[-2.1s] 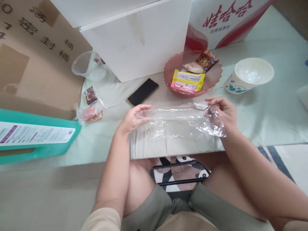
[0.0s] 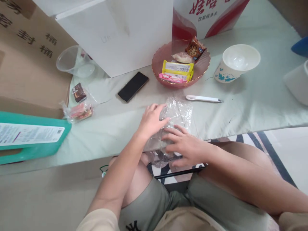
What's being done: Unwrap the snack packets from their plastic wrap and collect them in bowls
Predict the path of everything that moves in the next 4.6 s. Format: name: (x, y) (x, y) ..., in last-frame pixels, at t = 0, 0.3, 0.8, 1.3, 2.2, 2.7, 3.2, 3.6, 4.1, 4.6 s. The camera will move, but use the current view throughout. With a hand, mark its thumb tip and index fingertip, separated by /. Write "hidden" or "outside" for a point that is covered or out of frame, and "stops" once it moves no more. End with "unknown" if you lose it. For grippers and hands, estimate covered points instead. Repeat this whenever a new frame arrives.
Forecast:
clear plastic wrap sheet: (172, 125) (167, 118) (169, 111) (175, 112) (179, 121) (167, 109) (178, 98) (196, 78) (198, 72) (200, 72)
left hand: (167, 118)/(166, 106) (162, 112)/(156, 101) (155, 107)/(153, 103) (167, 112)/(166, 107) (154, 105)/(154, 108) (160, 111)/(158, 109) (177, 104)/(171, 103) (190, 80)/(185, 78) (185, 70)/(184, 65) (193, 73)/(192, 68)
right hand: (172, 159)/(168, 152) (182, 115)/(183, 105) (175, 108)/(179, 107) (185, 106)/(180, 109) (185, 104)/(189, 102) (205, 96)/(206, 85) (190, 100)/(189, 93) (207, 79)/(201, 70) (212, 70)/(204, 66) (224, 59)/(218, 61)

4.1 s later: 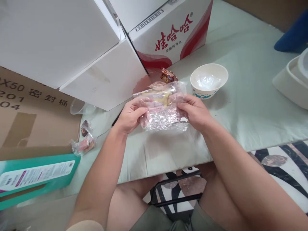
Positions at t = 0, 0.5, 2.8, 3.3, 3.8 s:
clear plastic wrap sheet: (83, 145) (83, 145) (83, 145) (80, 151) (77, 131)
pink snack packets: (86, 145) (86, 145) (86, 145) (84, 150) (83, 131)
left hand: (150, 109)/(150, 103) (156, 112)/(153, 108) (118, 144)/(111, 153) unknown
right hand: (174, 105)/(169, 100) (178, 97)/(177, 96) unknown

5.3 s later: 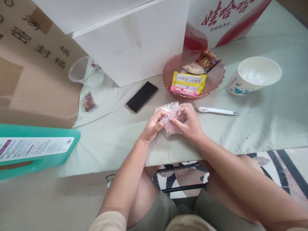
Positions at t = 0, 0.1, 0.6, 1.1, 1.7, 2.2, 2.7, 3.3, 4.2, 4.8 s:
clear plastic wrap sheet: (170, 117) (172, 118) (170, 115) (170, 113) (171, 115) (150, 105) (159, 113) (170, 123) (172, 127) (155, 124)
pink snack packets: (171, 121) (172, 120) (171, 119) (171, 116) (172, 118) (152, 108) (160, 116) (169, 124) (172, 125) (166, 128)
white pen-shaped craft knife: (217, 112) (217, 112) (212, 113) (215, 118) (191, 124) (206, 128) (209, 126) (201, 118) stops
right hand: (170, 118)/(176, 117) (172, 117)/(178, 114) (213, 116)/(210, 111) (202, 119)/(209, 118) (183, 123)/(181, 117) (195, 128)/(191, 122) (207, 128)/(198, 122) (188, 132)/(190, 112) (197, 114)/(193, 116) (170, 135)/(167, 128)

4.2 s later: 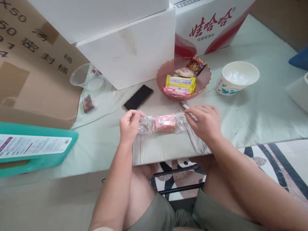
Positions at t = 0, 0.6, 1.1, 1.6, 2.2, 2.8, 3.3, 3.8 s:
clear plastic wrap sheet: (164, 123) (150, 121) (159, 131) (155, 133) (162, 130) (168, 133) (167, 139) (163, 146)
pink snack packets: (165, 123) (160, 127) (159, 127) (162, 129) (189, 113) (186, 77) stops
left hand: (139, 112)/(142, 115) (130, 108)/(132, 110) (133, 111)/(132, 110) (143, 134)/(135, 110) (145, 125)/(135, 105) (151, 137)/(152, 120) (148, 150)/(149, 152) (141, 158)/(136, 159)
right hand: (187, 111)/(184, 114) (164, 132)/(160, 126) (166, 143)/(157, 140) (164, 136)/(156, 122) (179, 118)/(186, 107) (194, 149)/(188, 132) (193, 155)/(188, 151) (182, 132)/(180, 122)

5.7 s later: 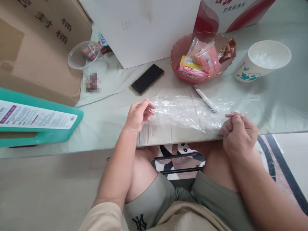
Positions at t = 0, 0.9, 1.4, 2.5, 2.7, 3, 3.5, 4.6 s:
clear plastic wrap sheet: (190, 114) (190, 114) (190, 115) (187, 126) (189, 139) (222, 145) (183, 115) (179, 102)
left hand: (150, 98)/(153, 109) (152, 102)/(151, 109) (157, 105)/(155, 109) (153, 101)/(155, 96) (152, 98)/(154, 95) (174, 119)/(185, 105) (175, 103)/(173, 103) (172, 102)/(170, 99)
right hand: (232, 114)/(226, 118) (235, 113)/(227, 116) (230, 115)/(223, 119) (190, 141)/(184, 132) (204, 147)/(201, 149) (211, 109)/(211, 109) (193, 97)/(194, 103) (185, 103)/(184, 103)

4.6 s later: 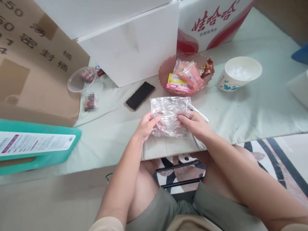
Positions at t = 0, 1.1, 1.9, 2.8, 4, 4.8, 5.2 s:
clear plastic wrap sheet: (170, 117) (176, 123) hidden hidden hidden hidden hidden
white pen-shaped craft knife: (199, 114) (199, 114) (199, 114) (199, 114) hidden hidden (191, 109)
plastic-wrapped brown snack packet: (90, 102) (90, 102) (90, 102) (90, 102) (93, 106) (149, 109) (163, 114)
left hand: (163, 118)/(162, 114) (179, 125)/(176, 118) (249, 60)/(255, 62) unknown
right hand: (175, 118)/(175, 117) (173, 123)/(176, 122) (187, 113)/(188, 115) (190, 114)/(193, 116) (95, 115)/(86, 110) (148, 112)/(149, 106) (194, 114)/(194, 113)

